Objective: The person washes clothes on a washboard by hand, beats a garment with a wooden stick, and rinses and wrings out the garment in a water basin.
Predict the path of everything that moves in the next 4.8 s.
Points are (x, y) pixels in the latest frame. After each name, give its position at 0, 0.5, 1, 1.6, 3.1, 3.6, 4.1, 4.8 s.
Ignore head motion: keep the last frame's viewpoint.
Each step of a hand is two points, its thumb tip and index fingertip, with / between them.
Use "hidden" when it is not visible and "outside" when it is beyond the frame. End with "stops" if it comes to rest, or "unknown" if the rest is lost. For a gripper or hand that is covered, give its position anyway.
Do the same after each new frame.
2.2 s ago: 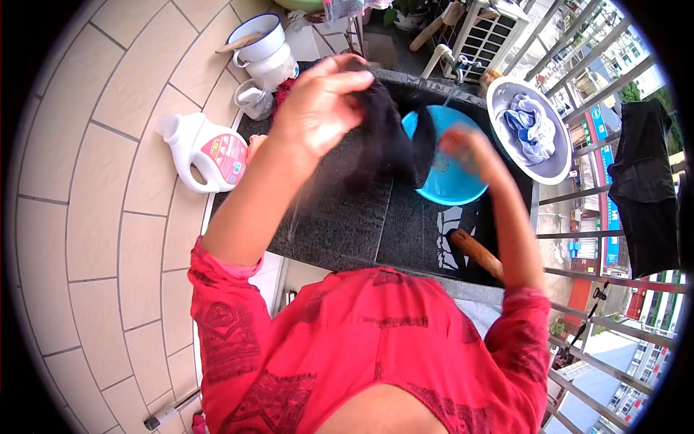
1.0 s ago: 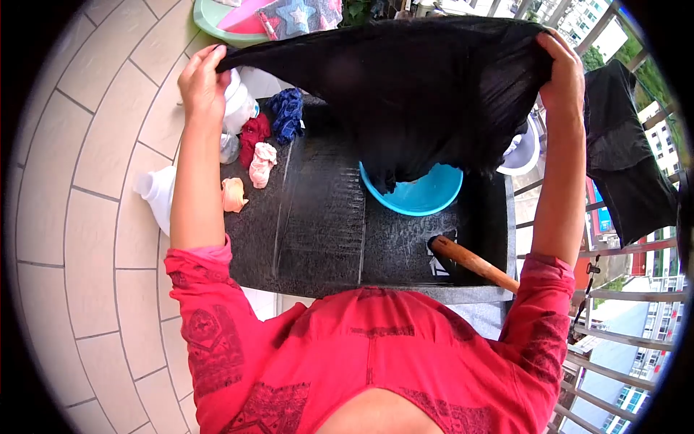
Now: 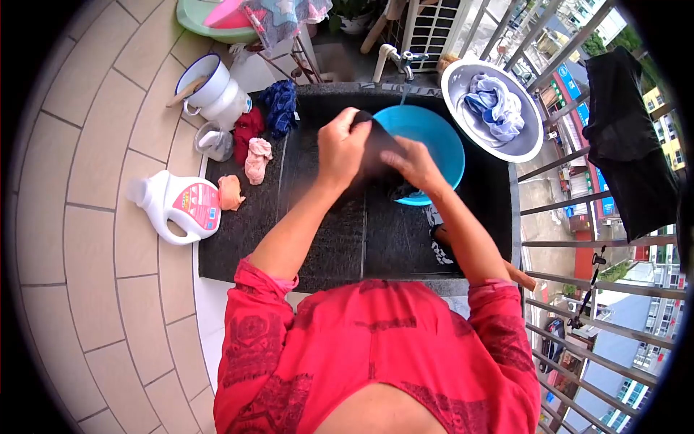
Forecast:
wet black garment: (376, 157) (369, 162) (388, 142) (373, 163) (399, 131) (432, 55) (448, 65) (404, 169)
left hand: (365, 121)/(364, 119) (311, 146)/(308, 128) (366, 142)/(364, 128) (321, 149)/(333, 147) (345, 135)/(337, 127) unknown
right hand: (380, 157)/(388, 152) (443, 148)/(430, 133) (415, 75)/(422, 59) (440, 140)/(427, 131) (465, 134)/(462, 113) unknown

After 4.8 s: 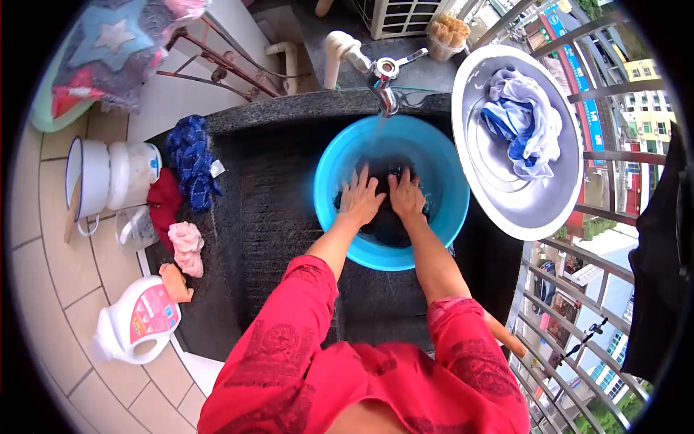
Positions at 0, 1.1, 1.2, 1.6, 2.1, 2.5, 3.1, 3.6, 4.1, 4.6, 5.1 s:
wet black garment: (384, 206) (451, 332) hidden hidden (417, 227) (397, 215) (382, 200) (396, 237) (388, 197) (386, 187) (391, 188)
left hand: (381, 194)/(373, 181) (356, 403)/(301, 412) unknown
right hand: (392, 176)/(405, 166) (558, 256)/(593, 166) unknown

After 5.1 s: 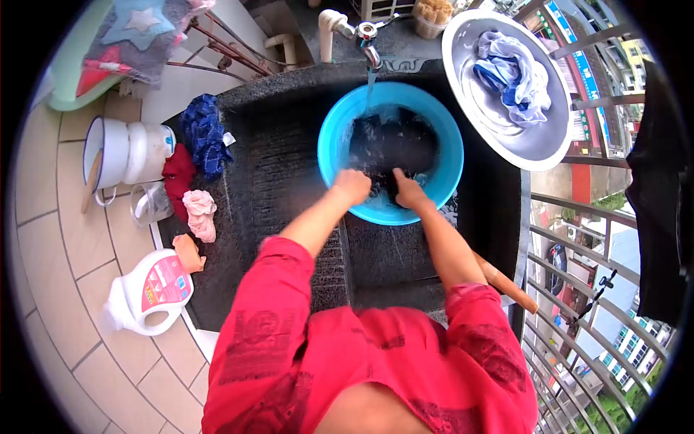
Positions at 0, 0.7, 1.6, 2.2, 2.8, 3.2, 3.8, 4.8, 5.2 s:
wet black garment: (390, 150) (525, 426) (423, 175) outside (383, 164) (385, 163) (373, 152) (372, 164) (362, 191)

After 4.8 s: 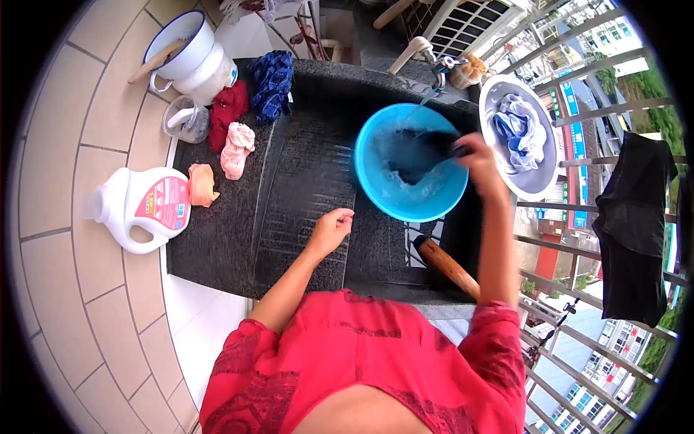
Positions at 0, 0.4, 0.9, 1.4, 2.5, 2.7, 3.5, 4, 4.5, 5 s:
wet black garment: (418, 152) (422, 157) (510, 210) (398, 180) (411, 170) (410, 178) (412, 181) (381, 207) (375, 208) (368, 226)
left hand: (349, 224)/(352, 212) (389, 181)/(395, 192) (402, 166)/(412, 171) (389, 181)/(405, 189) (412, 216)/(399, 169) (411, 209)/(406, 173) (402, 198)/(403, 181) (351, 215)/(386, 207) (337, 208)/(341, 189) (342, 190)/(345, 193)
right hand: (462, 165)/(459, 147) (472, 188)/(473, 170) (657, 228)/(661, 218) (416, 194)/(407, 184) (412, 165)/(419, 156) (417, 168)/(422, 159) (447, 153)/(431, 146) (395, 190)/(395, 178) (405, 208)/(403, 202) (389, 228)/(385, 217)

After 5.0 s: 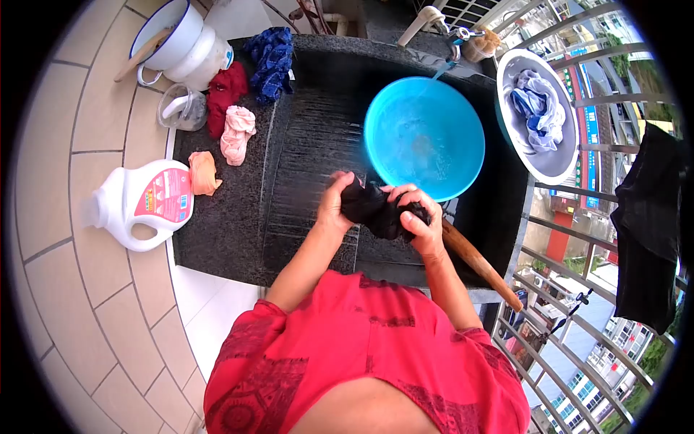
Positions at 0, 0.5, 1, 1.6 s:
wet black garment: (380, 212) (368, 213) (348, 195) (350, 216)
left hand: (351, 172)/(354, 175) (336, 192)/(333, 180) (368, 229)/(374, 222) (389, 232)/(389, 228)
right hand: (402, 217)/(398, 204) (398, 188)/(388, 186) (328, 174)/(334, 187) (325, 196)/(328, 196)

